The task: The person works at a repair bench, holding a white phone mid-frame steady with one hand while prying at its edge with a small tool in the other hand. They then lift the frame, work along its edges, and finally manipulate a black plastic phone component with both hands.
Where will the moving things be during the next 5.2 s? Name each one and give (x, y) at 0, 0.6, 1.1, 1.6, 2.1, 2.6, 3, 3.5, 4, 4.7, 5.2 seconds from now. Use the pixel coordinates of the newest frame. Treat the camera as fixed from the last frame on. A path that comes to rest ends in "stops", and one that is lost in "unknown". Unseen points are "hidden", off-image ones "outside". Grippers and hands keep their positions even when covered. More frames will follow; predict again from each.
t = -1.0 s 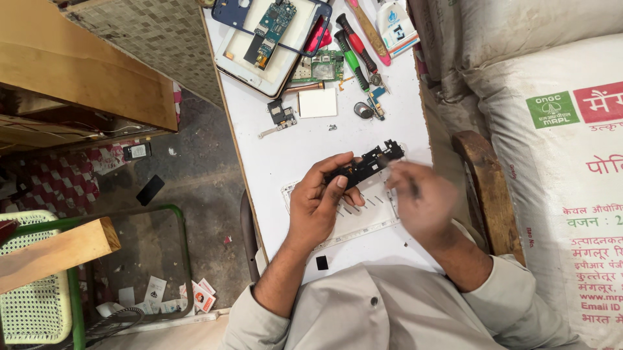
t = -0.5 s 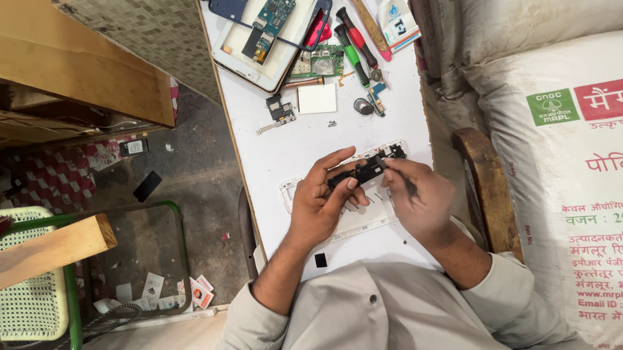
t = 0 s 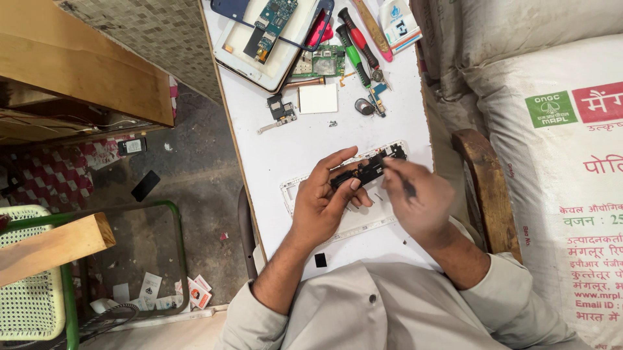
small metal pry tool: (403, 181) (408, 180) (389, 188) (403, 180) (399, 183) (395, 181) (398, 178) (397, 180) (397, 174) (396, 173) (395, 179)

